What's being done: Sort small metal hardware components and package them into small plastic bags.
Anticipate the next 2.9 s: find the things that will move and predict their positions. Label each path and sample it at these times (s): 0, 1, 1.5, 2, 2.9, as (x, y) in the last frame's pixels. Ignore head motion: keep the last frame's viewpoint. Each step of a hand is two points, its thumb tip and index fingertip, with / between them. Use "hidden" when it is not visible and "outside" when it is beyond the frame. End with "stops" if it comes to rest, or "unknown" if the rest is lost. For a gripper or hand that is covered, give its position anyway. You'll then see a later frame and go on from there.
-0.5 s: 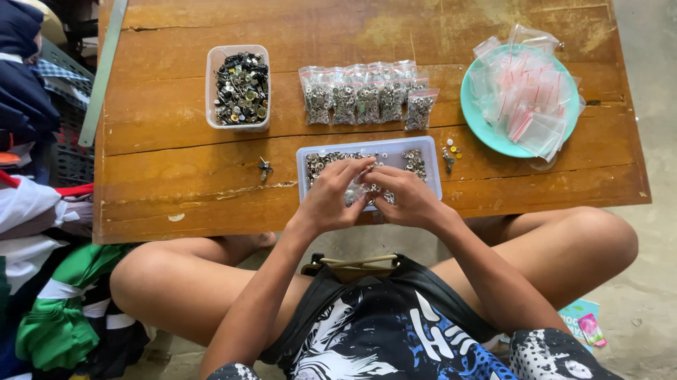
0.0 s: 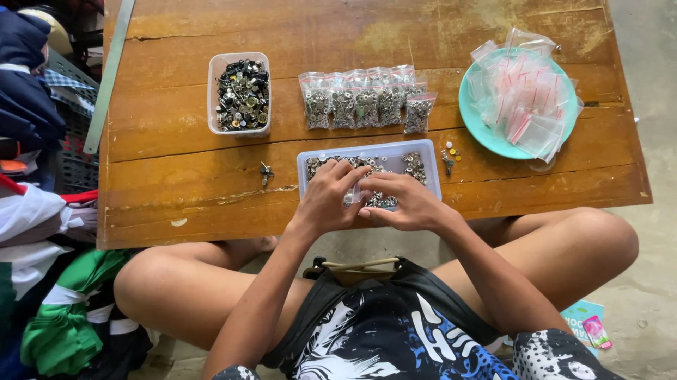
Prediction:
small clear plastic zip bag: (354, 194) (361, 171) (363, 178) (360, 185) (361, 192)
left hand: (364, 195)/(370, 170) (340, 156)/(341, 167) (374, 190)/(370, 154) (376, 192)/(376, 162) (376, 194)/(378, 171)
right hand: (363, 209)/(352, 189) (376, 173)/(377, 184) (370, 185)/(364, 183) (365, 192)/(365, 191) (355, 207)/(376, 200)

